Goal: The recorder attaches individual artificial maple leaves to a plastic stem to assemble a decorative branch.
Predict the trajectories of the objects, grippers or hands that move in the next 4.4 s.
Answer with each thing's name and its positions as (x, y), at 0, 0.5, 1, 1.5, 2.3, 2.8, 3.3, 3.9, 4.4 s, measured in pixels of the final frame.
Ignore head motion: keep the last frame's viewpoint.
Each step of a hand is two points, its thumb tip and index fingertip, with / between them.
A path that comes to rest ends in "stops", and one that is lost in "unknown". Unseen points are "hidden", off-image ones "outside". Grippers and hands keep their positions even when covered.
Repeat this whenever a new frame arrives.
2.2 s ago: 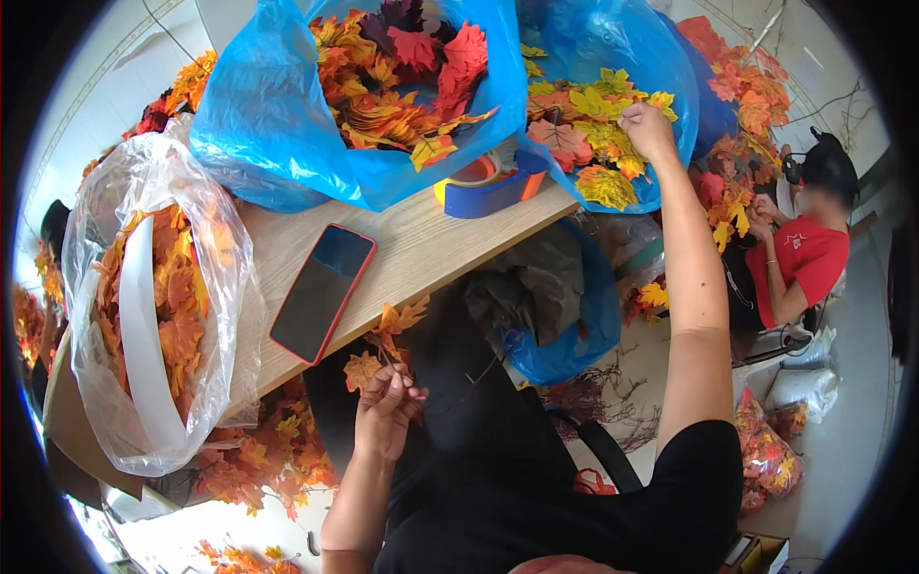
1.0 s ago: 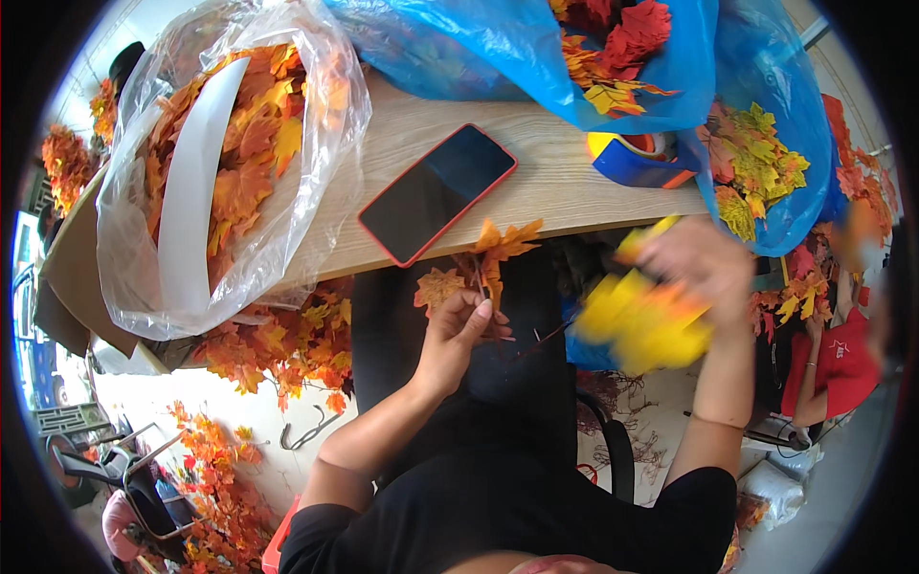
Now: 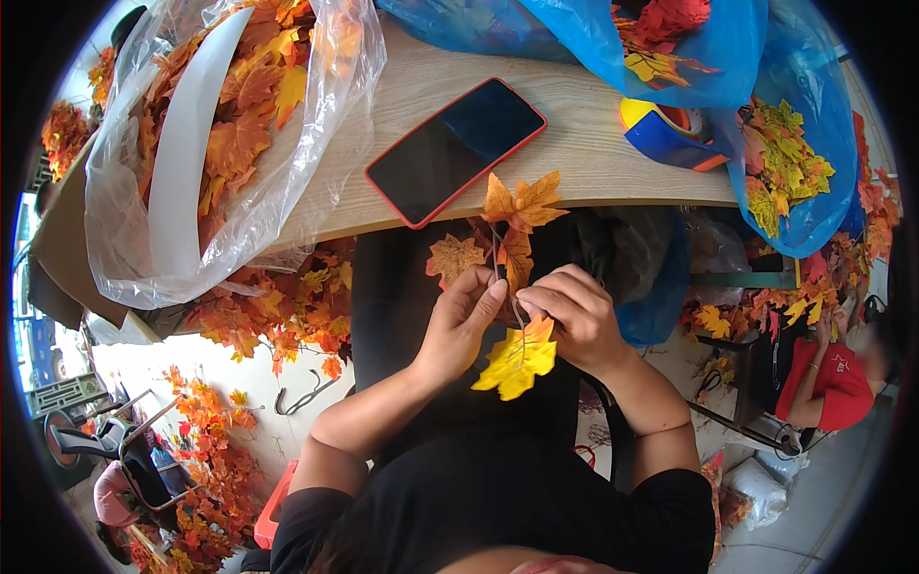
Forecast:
brown plastic stem with maple leaves: (497, 267) (499, 273) (519, 302) (458, 277) (437, 269) (474, 260) (469, 261) (489, 269) (489, 264)
yellow speckled maple leaf sprig: (518, 356) (515, 354) (548, 257) (459, 256) (440, 236) (482, 232) (473, 237) (480, 236) (481, 235)
yellow-orange red-tipped leaf sprig: (661, 66) (661, 66) (661, 66) (661, 66) (661, 66) (654, 81) (659, 349) (500, 367) (506, 366)
left hand: (499, 287)/(505, 291) (504, 293)/(509, 299) (510, 299)/(529, 302) (461, 284)/(473, 287) (437, 274)/(449, 268) (480, 280)/(492, 266) (476, 281)/(485, 266) (487, 281)/(492, 264) (485, 280)/(493, 263)
right hand: (532, 307)/(528, 293) (524, 310)/(521, 298) (544, 268)/(538, 260) (554, 260)/(553, 243) (660, 21)/(657, 7) (645, 73)/(636, 61) (640, 250)/(632, 239) (520, 300)/(516, 292) (518, 298)/(515, 289)

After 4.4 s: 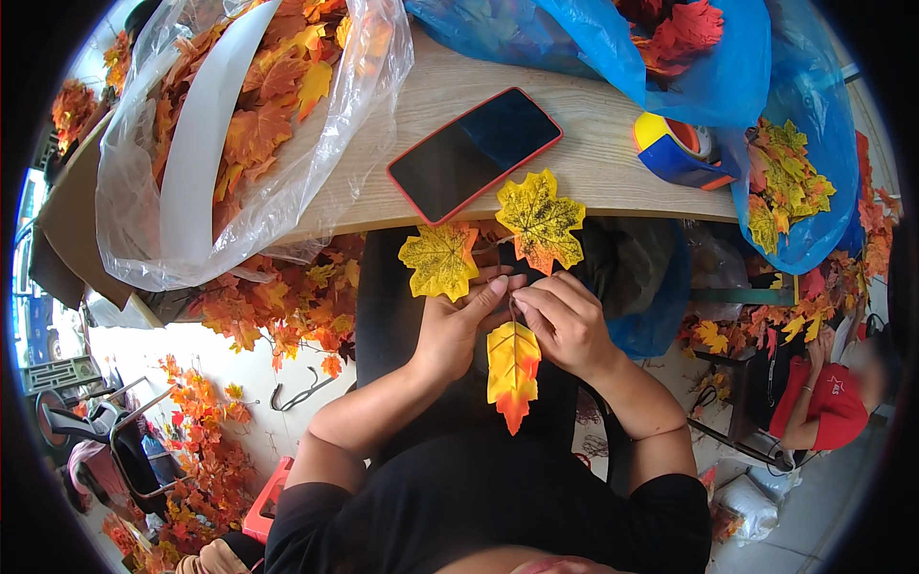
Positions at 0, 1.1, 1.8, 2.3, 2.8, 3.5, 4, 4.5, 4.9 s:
brown plastic stem with maple leaves: (500, 267) (500, 267) (512, 274) (502, 272) (492, 287) (472, 278) (461, 263) (455, 270) (471, 274)
yellow speckled maple leaf sprig: (494, 238) (489, 242) (484, 244) (467, 243) (434, 248) (402, 244) (429, 238) (424, 240) (459, 245)
yellow-orange red-tipped leaf sprig: (513, 366) (497, 358) (560, 263) (545, 255) (518, 243) (492, 254) (499, 258) (498, 265) (522, 283)
left hand: (496, 281)/(503, 266) (496, 288)/(499, 272) (504, 299)/(520, 302) (501, 284)/(503, 286) (474, 275)/(492, 271) (451, 267)/(471, 267) (456, 269)/(472, 273) (447, 273)/(462, 283) (474, 277)/(480, 290)
right hand: (527, 300)/(524, 292) (524, 302)/(518, 293) (523, 274)/(518, 266) (526, 262)/(521, 249) (536, 328)/(530, 341) (639, 229)/(617, 231) (326, 37)/(330, 19) (778, 17)/(780, 17) (745, 134)/(753, 149)

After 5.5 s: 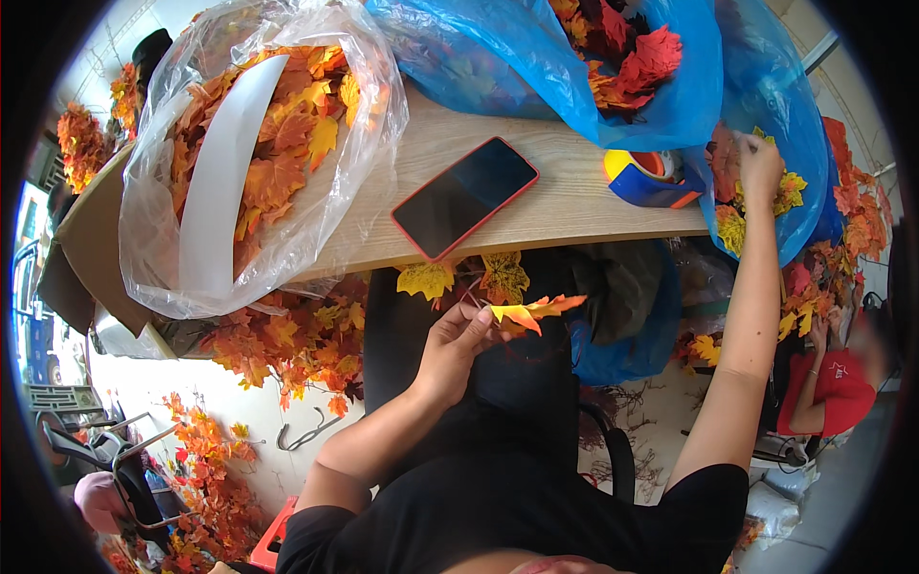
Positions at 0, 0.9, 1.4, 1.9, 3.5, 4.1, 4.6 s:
brown plastic stem with maple leaves: (478, 304) (493, 292) (488, 301) (489, 305) (489, 305) (480, 317) (469, 310)
yellow-orange red-tipped leaf sprig: (528, 311) (545, 288) (534, 282) (535, 286) hidden hidden hidden
salmon-orange maple leaf sprig: (727, 161) (541, 366) (515, 357) (512, 365) (458, 286) (454, 276) (454, 277)
left hand: (482, 313)/(488, 322) (497, 293)/(502, 306) (494, 304)/(496, 313) (495, 306)/(499, 318) (466, 302)/(481, 293) (472, 308)/(480, 314) (464, 307)/(472, 313)
right hand: (739, 131)/(743, 133) (562, 347)/(547, 333) (525, 317)/(521, 307) (523, 324)/(521, 313) (533, 310)/(538, 315) (683, 132)/(677, 129) (632, 89)/(629, 88)

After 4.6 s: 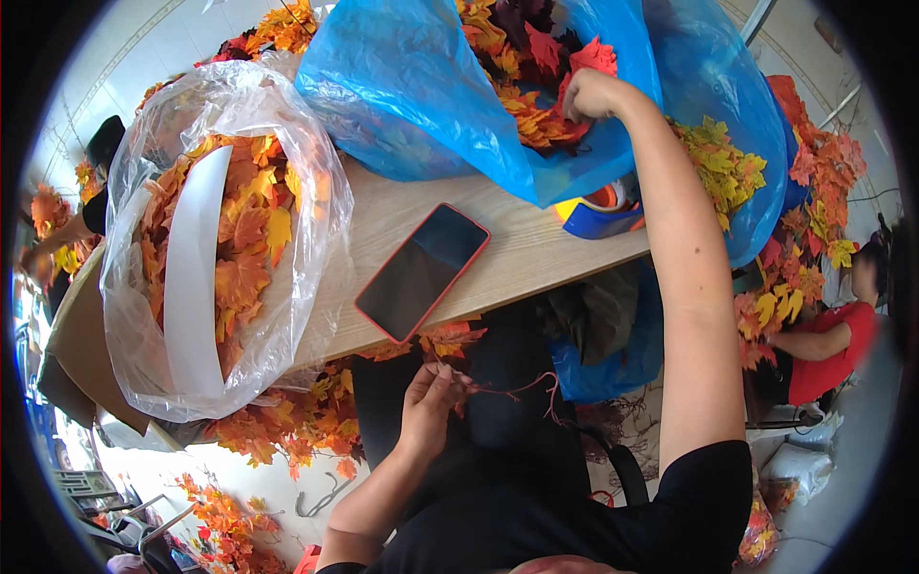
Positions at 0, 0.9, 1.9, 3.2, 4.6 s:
brown plastic stem with maple leaves: (448, 370) (464, 370) (468, 366) (472, 366) (467, 353)
salmon-orange maple leaf sprig: (428, 342) (439, 340) (447, 342) (453, 341) hidden
red maple leaf sprig: (592, 63) (590, 73) (486, 407) (488, 416) (491, 379)
left hand: (443, 368)/(452, 373) (458, 368)/(466, 373) (471, 372)/(480, 374) (474, 372)/(482, 377) (476, 387)/(476, 383)
right hand: (570, 113)/(567, 112) (616, 86)/(619, 87) (503, 379)/(498, 365) (502, 378)/(499, 365) (518, 373)/(522, 371)

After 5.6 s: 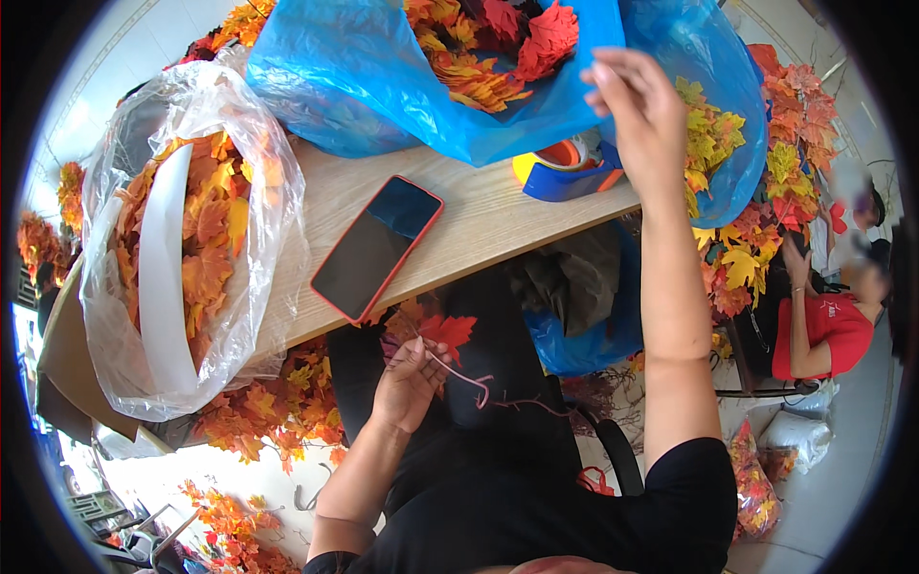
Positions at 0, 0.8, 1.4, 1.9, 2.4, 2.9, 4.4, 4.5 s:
brown plastic stem with maple leaves: (428, 353) (421, 341) (428, 338) (423, 334) (431, 340) (392, 349) (429, 357) (424, 360)
red maple leaf sprig: (442, 334) (404, 334) (396, 333) (389, 335) (394, 344) (385, 326) hidden hidden
white paper sheet: (162, 267) (162, 267) (162, 267) (153, 262) (140, 229) (183, 261) stops
left hand: (415, 343)/(427, 344) (415, 333)/(424, 339) (422, 330)/(432, 337) (419, 327)/(429, 334) (427, 331)/(437, 337) (383, 339)/(391, 338) (401, 322)/(412, 326) (398, 322)/(409, 326)
right hand: (594, 75)/(587, 68) (270, 147)/(267, 110) (252, 160)/(229, 127) (145, 223)/(127, 229) (149, 172)/(129, 177) (285, 280)/(257, 283) (557, 259)/(557, 249) (558, 263)/(557, 253)

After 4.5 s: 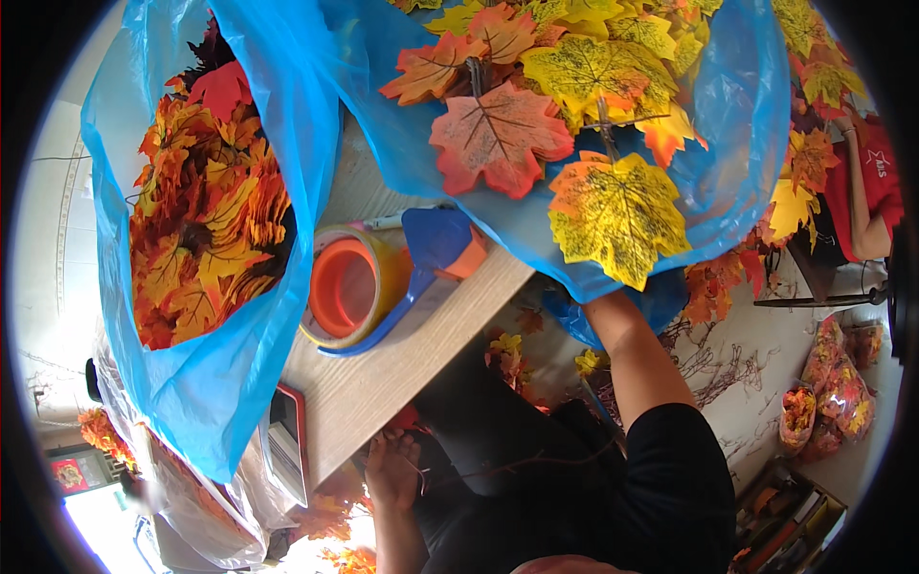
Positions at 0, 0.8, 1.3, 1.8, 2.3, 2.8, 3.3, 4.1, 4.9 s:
brown plastic stem with maple leaves: (412, 462) hidden hidden (413, 443) (429, 420) (391, 442) (389, 450) (381, 461) (372, 477)
red maple leaf sprig: hidden hidden hidden hidden (395, 425) (369, 448) (367, 455) (358, 470) (347, 488)
bunch of orange maple leaves: hidden hidden hidden (583, 274) (238, 537) (181, 460) (193, 471) stops
orange maple leaf sprig: hidden hidden hidden hidden hidden hidden (197, 442) (173, 477) (410, 507)
left hand: (374, 437)/(386, 436) (375, 424)/(387, 415) (378, 430)/(397, 410) (382, 428)/(387, 424) (410, 414)/(415, 410) (377, 438)/(385, 435) (373, 442)/(381, 444) (366, 453)/(377, 454) (376, 485)/(388, 481)
right hand: (553, 238)/(549, 226) (579, 252)/(578, 238) (539, 249)/(534, 235) (596, 267)/(596, 251) (285, 552)/(229, 484) (213, 458)/(178, 429) (148, 416)/(141, 407) (202, 485)/(203, 477) (403, 479)/(387, 473)

